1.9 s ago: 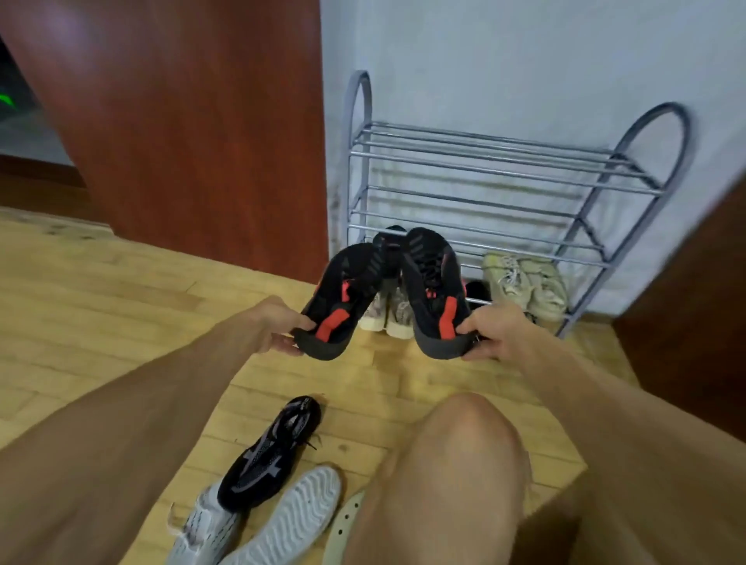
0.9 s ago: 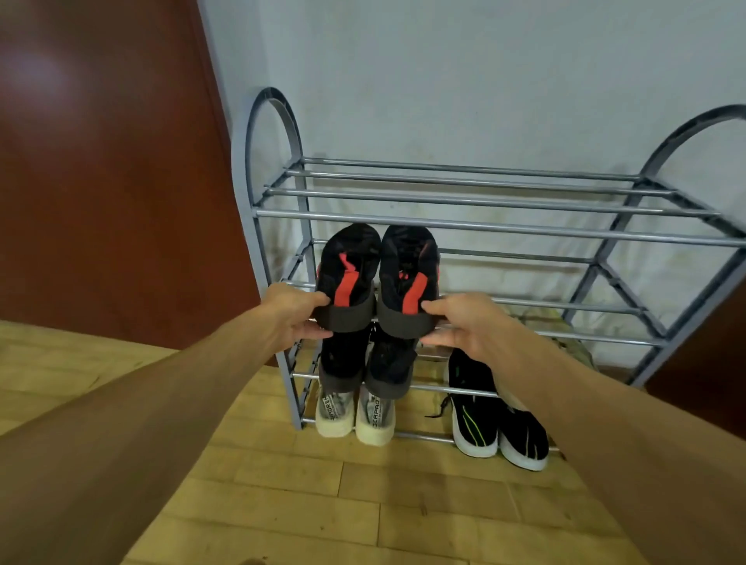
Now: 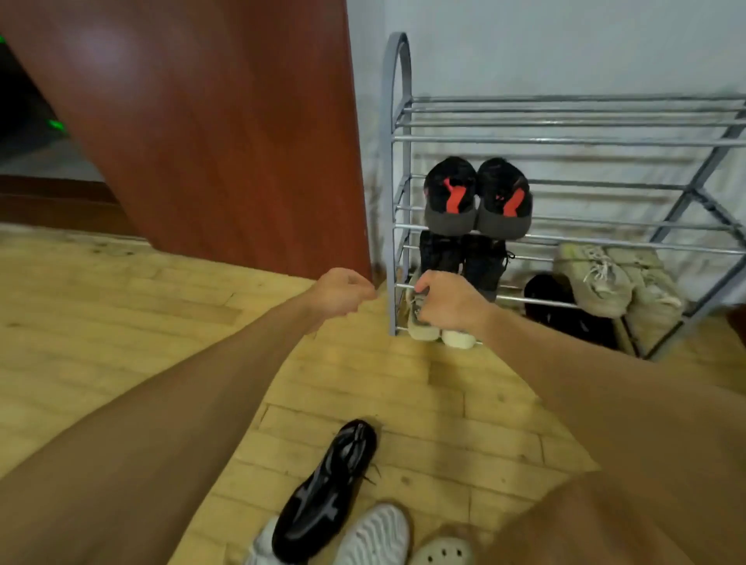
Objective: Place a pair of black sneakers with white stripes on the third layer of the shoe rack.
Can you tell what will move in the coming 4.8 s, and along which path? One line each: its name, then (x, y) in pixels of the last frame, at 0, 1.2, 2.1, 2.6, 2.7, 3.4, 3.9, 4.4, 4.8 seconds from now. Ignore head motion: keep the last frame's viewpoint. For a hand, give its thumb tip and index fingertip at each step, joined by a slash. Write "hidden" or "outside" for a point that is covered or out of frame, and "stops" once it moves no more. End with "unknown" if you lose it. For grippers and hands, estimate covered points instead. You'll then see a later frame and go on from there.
black sneaker with white stripes: (326, 490) (384, 412) outside outside outside outside outside (733, 381) (657, 265)
left hand: (376, 290)/(375, 292) (366, 398)/(376, 388) outside outside outside outside outside (714, 447)/(692, 434) (659, 311)/(638, 309)
right hand: (427, 308)/(422, 297) (427, 403)/(414, 373) outside outside outside outside outside outside outside

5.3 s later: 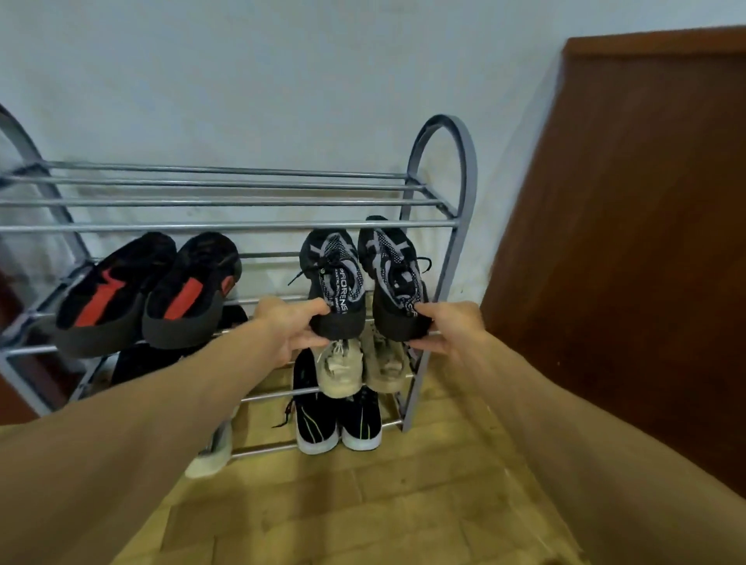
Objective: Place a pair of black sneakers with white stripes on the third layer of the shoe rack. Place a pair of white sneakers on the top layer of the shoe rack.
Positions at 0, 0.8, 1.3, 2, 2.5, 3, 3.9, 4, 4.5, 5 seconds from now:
white sneaker with black heel label: outside outside outside outside outside (401, 338) outside outside outside outside
left hand: (332, 315)/(319, 316) (410, 336)/(391, 345) outside outside outside (370, 483)/(349, 459) outside outside outside outside
right hand: (410, 311)/(420, 313) (465, 359)/(463, 374) outside outside outside (396, 496)/(394, 433) outside outside outside outside

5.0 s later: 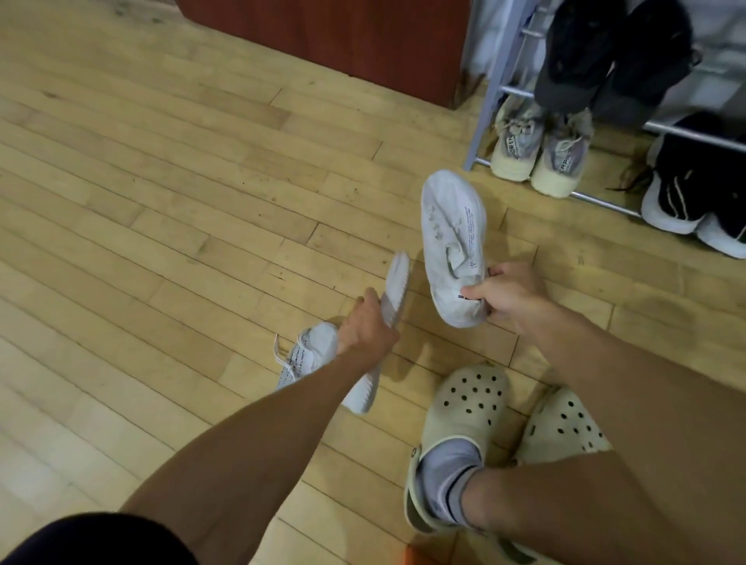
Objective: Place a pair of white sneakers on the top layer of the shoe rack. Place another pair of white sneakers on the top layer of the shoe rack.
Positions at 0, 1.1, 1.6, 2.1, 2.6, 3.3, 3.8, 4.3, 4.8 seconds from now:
white sneaker with black heel label: (455, 248) (494, 263) (724, 13) outside outside outside stops
white sneaker with black heel label: (381, 331) (411, 277) outside hidden outside outside stops
white sneaker with green heel stripe: (308, 355) (308, 355) (308, 355) (308, 355) (308, 355) (308, 355) (308, 355) (296, 404) (325, 390)
left hand: (391, 331)/(376, 307) (409, 321)/(398, 316) (467, 95)/(442, 76) outside outside outside (380, 177)/(385, 188) (287, 411)/(280, 384) (301, 413)/(309, 402)
right hand: (456, 296)/(467, 285) (510, 297)/(524, 287) outside unknown

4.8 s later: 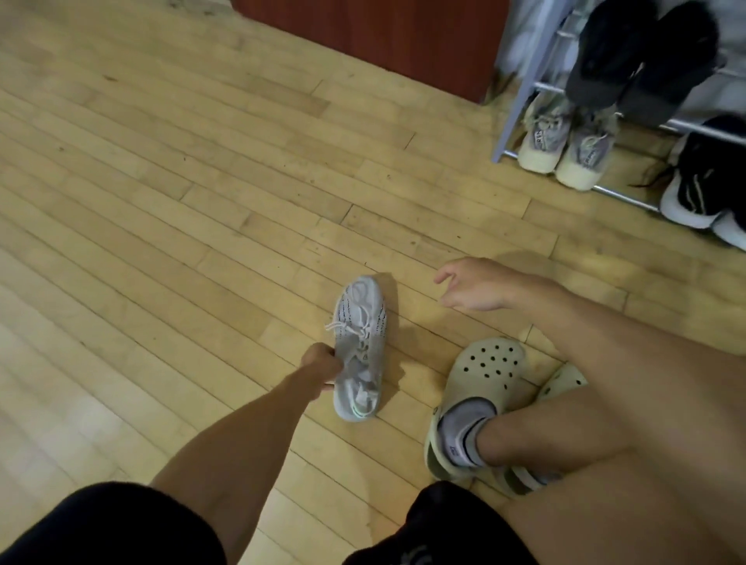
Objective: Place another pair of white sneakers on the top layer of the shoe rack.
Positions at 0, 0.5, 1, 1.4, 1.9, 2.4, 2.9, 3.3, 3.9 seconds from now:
white sneaker with green heel stripe: (358, 348) (590, 126) outside outside outside outside outside outside outside
left hand: (335, 368)/(342, 359) (555, 167)/(556, 157) outside outside outside outside outside outside outside
right hand: (437, 301)/(433, 281) (654, 168)/(670, 141) outside outside outside outside outside outside unknown

